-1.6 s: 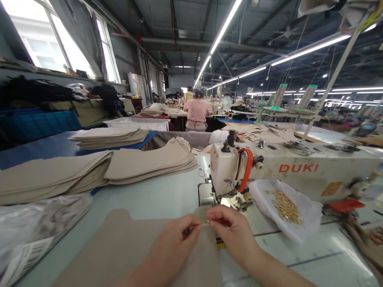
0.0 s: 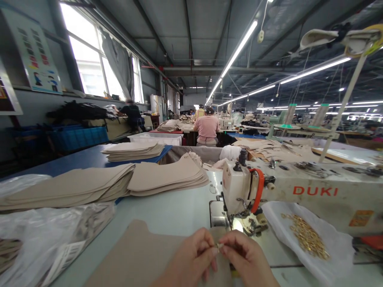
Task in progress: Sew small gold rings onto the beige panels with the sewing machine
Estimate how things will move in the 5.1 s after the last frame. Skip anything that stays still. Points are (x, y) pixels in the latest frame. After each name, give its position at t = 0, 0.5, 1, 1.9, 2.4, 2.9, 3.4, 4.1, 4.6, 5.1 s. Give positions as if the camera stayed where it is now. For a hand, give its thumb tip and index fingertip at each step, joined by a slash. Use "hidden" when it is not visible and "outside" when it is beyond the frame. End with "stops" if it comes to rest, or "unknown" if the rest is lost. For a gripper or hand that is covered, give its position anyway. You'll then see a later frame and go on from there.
beige fabric panel: (153, 261) (153, 261) (153, 261) (153, 261) (153, 261) (153, 261) (153, 261) (166, 275) (176, 278) (175, 275)
small gold ring: (218, 246) (219, 243) (217, 250) (217, 250) (216, 248) (218, 247) (218, 252) (220, 243) (227, 240) hidden
short beige fabric strip: (215, 250) (213, 244) (214, 252) (220, 249) (219, 250) (221, 249) (222, 253) (225, 244) (229, 241) (228, 239)
left hand: (217, 249)/(214, 252) (214, 233)/(213, 243) (220, 253)/(214, 253) (214, 258)/(210, 255) (218, 253)/(213, 253) (218, 253)/(218, 252) (218, 256)/(219, 265) (215, 260)/(219, 244) (227, 244)/(229, 255) (224, 244)/(228, 254)
right hand: (221, 248)/(218, 248) (220, 244)/(221, 246) (219, 252)/(224, 251) (225, 256)/(226, 260) (223, 256)/(224, 259) (224, 255)/(223, 261) (227, 258)/(224, 266) (228, 248)/(229, 250) (227, 246)/(231, 249) (234, 246)/(230, 249)

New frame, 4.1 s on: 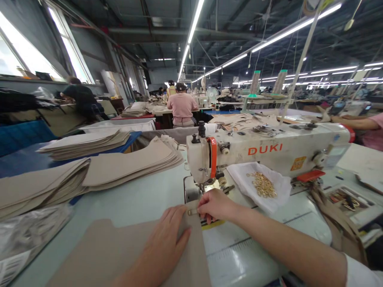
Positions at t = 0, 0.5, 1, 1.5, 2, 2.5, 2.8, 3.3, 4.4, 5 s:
beige fabric panel: (127, 257) (133, 256) (136, 253) (134, 250) (139, 246) (142, 240) (143, 241) (138, 243) (160, 210) (155, 218)
left hand: (186, 227)/(190, 213) (194, 212)/(198, 219) (193, 212)/(197, 219) (194, 212)/(197, 219) (195, 211)/(198, 218) (198, 211)/(199, 219) (198, 210)/(199, 219) (195, 212)/(200, 217) (203, 194)/(206, 196) (199, 201)/(204, 196)
right hand: (199, 214)/(199, 215) (197, 213)/(200, 214) (204, 211)/(200, 214) (205, 217)/(203, 220) (203, 240)/(204, 238) (200, 243)/(202, 244) (200, 243)/(202, 243) (200, 233)/(199, 230) (208, 209)/(206, 208) (207, 216)/(207, 213)

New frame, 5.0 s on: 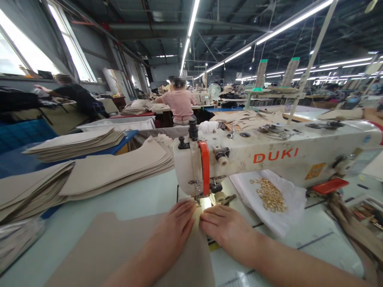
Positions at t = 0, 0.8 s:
beige fabric panel: (130, 249) (134, 238)

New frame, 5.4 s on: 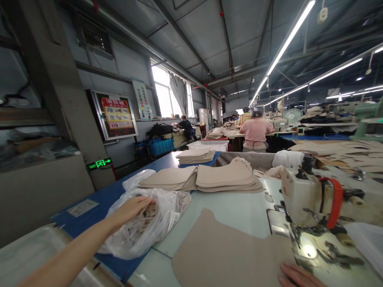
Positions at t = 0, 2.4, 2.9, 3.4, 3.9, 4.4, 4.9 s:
small gold ring: hidden hidden hidden (347, 265) (294, 245) (291, 244) (295, 248)

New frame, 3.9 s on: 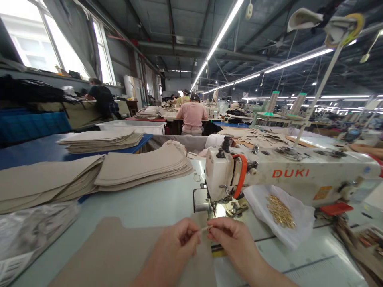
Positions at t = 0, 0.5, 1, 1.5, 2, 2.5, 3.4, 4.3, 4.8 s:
beige fabric panel: (129, 258) (129, 258) (129, 258) (129, 258) (129, 258) (129, 258) (129, 258) (131, 262) (130, 269)
small gold ring: (209, 228) (207, 228) (209, 232) (205, 233) (203, 237) (201, 239) (200, 233) (202, 228) (205, 227)
short beige fabric strip: (203, 230) (202, 229) (205, 233) (200, 233) (200, 241) (203, 238) (205, 233) (207, 228) (207, 226)
left hand: (198, 236)/(198, 244) (197, 234)/(197, 242) (202, 234)/(201, 239) (202, 221)/(200, 233) (204, 240)/(201, 240) (198, 243)/(197, 240) (199, 237)/(195, 238) (192, 238)/(198, 221) (202, 232)/(206, 239)
right hand: (208, 229)/(206, 228) (206, 230)/(204, 228) (211, 233)/(208, 232) (204, 231)/(208, 232) (203, 239)/(205, 237) (207, 241)/(211, 245) (208, 240)/(209, 236) (214, 235)/(212, 237) (208, 231)/(210, 235)

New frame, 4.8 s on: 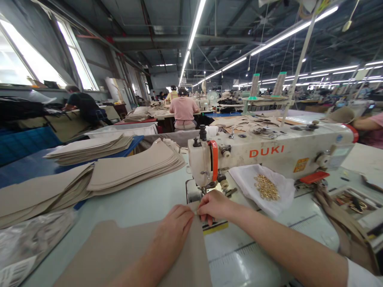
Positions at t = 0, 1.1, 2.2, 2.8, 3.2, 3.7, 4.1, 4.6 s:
beige fabric panel: (129, 257) (133, 255) (134, 246) (135, 246) (136, 245) (136, 246) (133, 250) (131, 253)
left hand: (192, 217)/(197, 223) (193, 214)/(198, 220) (197, 212)/(198, 220) (197, 211)/(200, 217) (198, 211)/(200, 218) (198, 210)/(201, 220) (195, 212)/(200, 218) (192, 216)/(200, 217)
right hand: (199, 215)/(200, 218) (210, 221)/(207, 226) (199, 234)/(200, 232) (200, 237)/(201, 238) (200, 238)/(201, 237) (200, 236)/(201, 235) (201, 230)/(202, 229) (200, 232)/(201, 230)

